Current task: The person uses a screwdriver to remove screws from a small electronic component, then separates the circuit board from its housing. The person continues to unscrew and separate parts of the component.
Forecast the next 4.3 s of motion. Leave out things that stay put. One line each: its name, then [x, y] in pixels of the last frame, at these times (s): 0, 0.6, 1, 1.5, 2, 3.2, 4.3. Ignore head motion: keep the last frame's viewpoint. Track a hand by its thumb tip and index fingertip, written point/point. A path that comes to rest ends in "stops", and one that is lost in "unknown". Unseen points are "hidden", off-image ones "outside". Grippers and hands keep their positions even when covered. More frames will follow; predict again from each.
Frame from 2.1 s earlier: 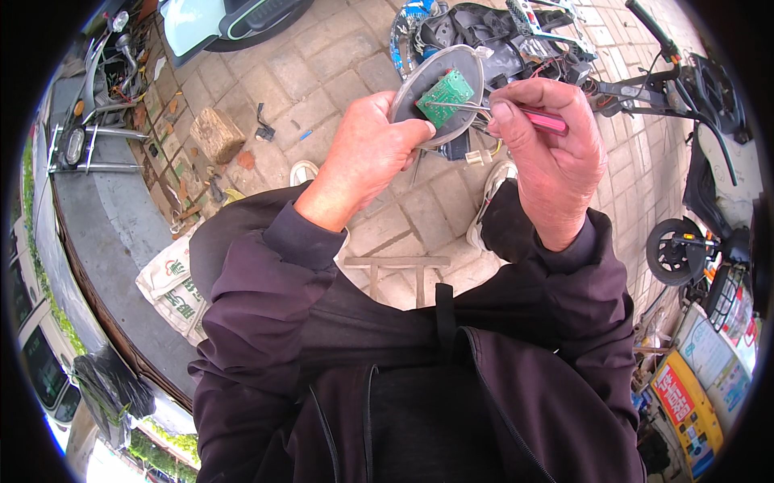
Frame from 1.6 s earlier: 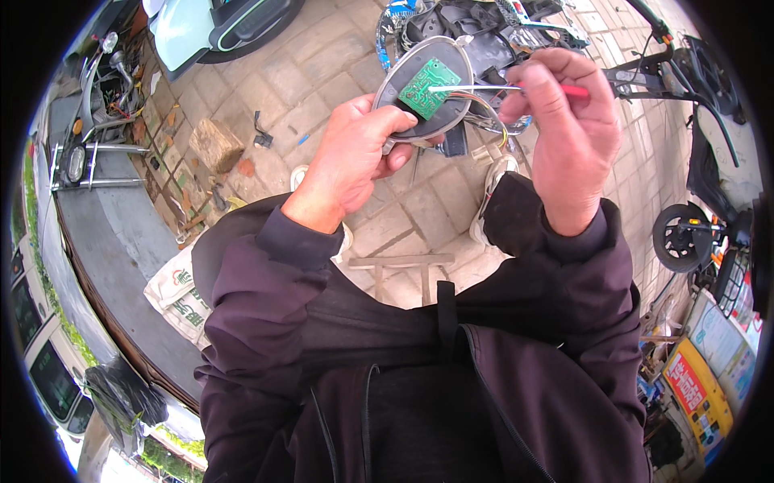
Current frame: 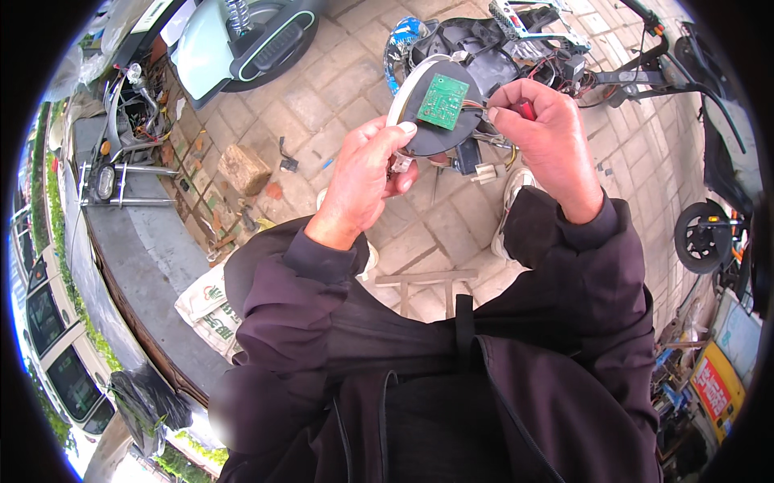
red-handled screwdriver: [525, 112] hidden hidden hidden hidden hidden [491, 204]
oval gauge panel with green circuit board: [440, 106] [437, 110] [440, 111] [465, 88] [458, 90] [450, 98] [544, 94]
clear yellowed oval plastic cover: [421, 101] [420, 98] [420, 94] [379, 82] [357, 75] [353, 76] [387, 75]
left hand: [407, 124]/[431, 126] [406, 123]/[419, 127] [391, 101]/[417, 136] [378, 101]/[392, 106] [391, 110]/[379, 99] [391, 115]/[371, 94] [414, 115]/[405, 96]
right hand: [493, 113]/[491, 111] [472, 100]/[477, 115] [480, 105]/[485, 118] [510, 89]/[512, 99] [504, 90]/[506, 98] [491, 98]/[488, 105] [515, 106]/[488, 104]

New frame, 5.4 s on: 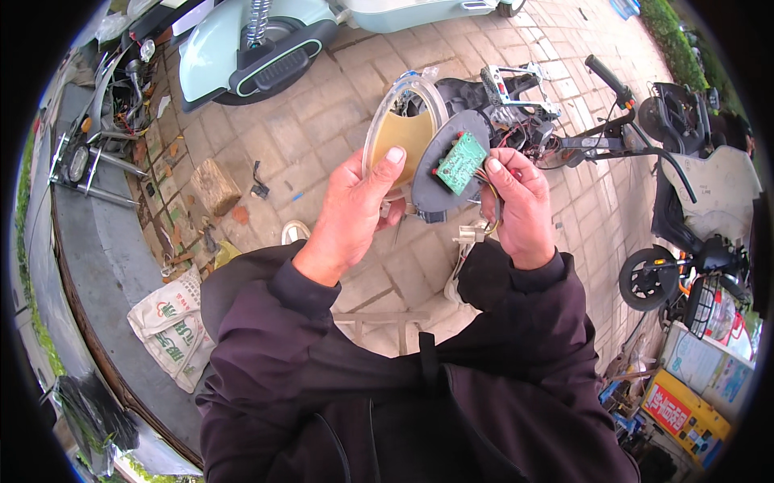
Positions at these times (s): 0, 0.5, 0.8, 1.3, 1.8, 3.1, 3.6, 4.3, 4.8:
red-handled screwdriver: hidden hidden hidden hidden hidden [485, 235] [535, 188] [499, 187] [502, 185]
oval gauge panel with green circuit board: [452, 162] [452, 157] [485, 144] [490, 127] [449, 142] [438, 158] [437, 170] [437, 178] [437, 179]
clear yellowed oval plastic cover: [404, 133] [412, 135] [384, 137] [118, 340] [171, 433] hidden hidden hidden hidden
left hand: [400, 146]/[413, 155] [411, 160]/[416, 157] [388, 140]/[409, 157] [131, 354]/[138, 351] [175, 450]/[180, 451] [427, 186]/[435, 193] [423, 194]/[426, 212] [425, 199]/[424, 217] [423, 202]/[423, 219]
right hand: [494, 160]/[486, 159] [494, 155]/[484, 155] [520, 160]/[510, 149] [520, 135]/[506, 130] [483, 142]/[474, 140] [488, 179]/[474, 183] [540, 167]/[537, 162] [493, 193]/[506, 176] [498, 188]/[509, 172]

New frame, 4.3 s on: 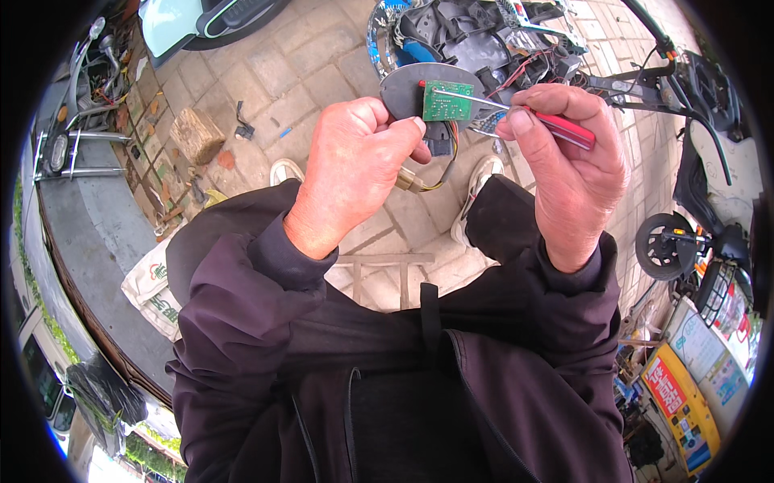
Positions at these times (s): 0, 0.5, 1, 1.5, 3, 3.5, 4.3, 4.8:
red-handled screwdriver: [520, 111] [525, 109] [512, 116] [504, 104] [509, 103] [512, 110] [507, 103] [502, 105]
oval gauge panel with green circuit board: [434, 98] [434, 99] [429, 115] [435, 108] [443, 107] [429, 108] stops
left hand: [418, 125]/[418, 148] [416, 128]/[416, 150] [415, 135]/[402, 157] [421, 125]/[417, 137] [426, 125]/[424, 136] [414, 131]/[416, 148] stops
right hand: [511, 118]/[530, 96] [519, 111]/[535, 91] [527, 119]/[527, 118] [510, 115]/[525, 98] [528, 107]/[529, 93] [513, 111]/[528, 91] [507, 105]/[529, 75] [499, 109]/[523, 79]

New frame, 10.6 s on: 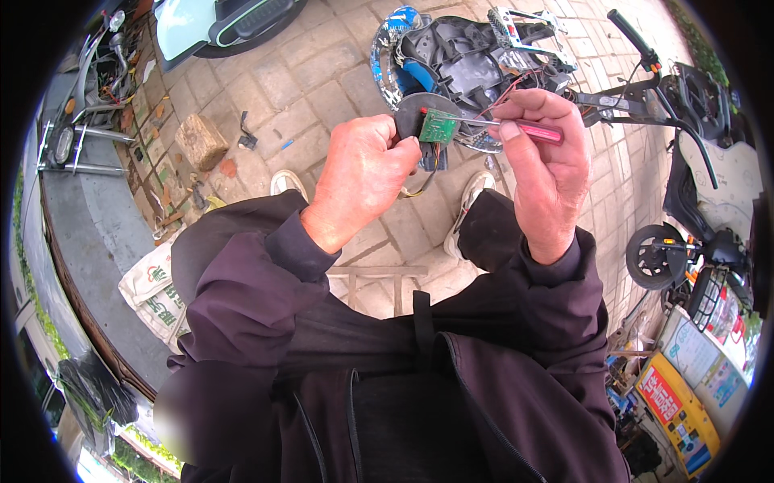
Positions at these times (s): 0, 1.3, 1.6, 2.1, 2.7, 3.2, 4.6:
red-handled screwdriver: [501, 124] [479, 138] [478, 137] [477, 137] [480, 137] [475, 136] [473, 134]
right hand: [505, 127]/[518, 94] [450, 133]/[458, 136] [449, 132]/[456, 135] [447, 131]/[453, 133] [447, 132]/[454, 133] [444, 132]/[453, 133] [440, 130]/[446, 131]

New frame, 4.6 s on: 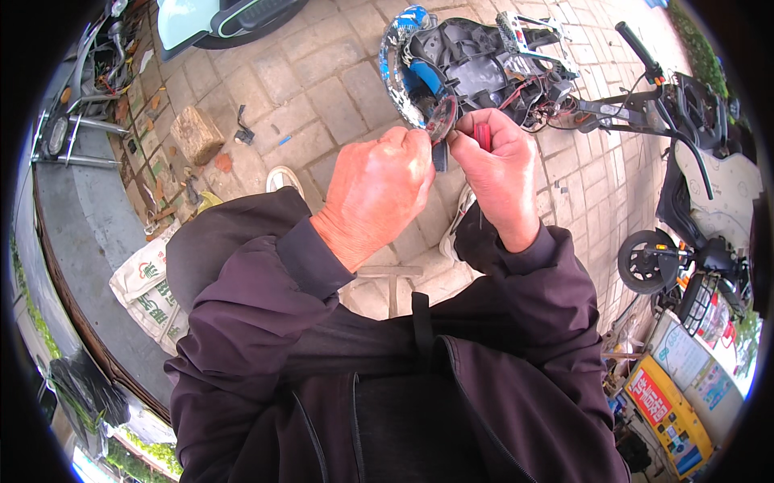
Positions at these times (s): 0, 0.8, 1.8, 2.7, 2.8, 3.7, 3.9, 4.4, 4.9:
red-handled screwdriver: [483, 139] [486, 139] [530, 137] [516, 119] [517, 120] [496, 157] [497, 160] [494, 154] [528, 159]
left hand: [421, 157]/[412, 159] [429, 146]/[421, 142] [406, 138]/[403, 99] [418, 140]/[430, 123] [419, 141]/[430, 124] [420, 165]/[453, 146] [424, 171]/[449, 145] [415, 161]/[451, 137] [412, 136]/[428, 119]
right hand: [449, 134]/[455, 135] [455, 135]/[463, 135] [557, 99]/[538, 106] [525, 106]/[522, 97] [527, 106]/[525, 98] [463, 146]/[477, 127] [464, 145]/[481, 131] [460, 142]/[475, 127] [525, 111]/[514, 115]

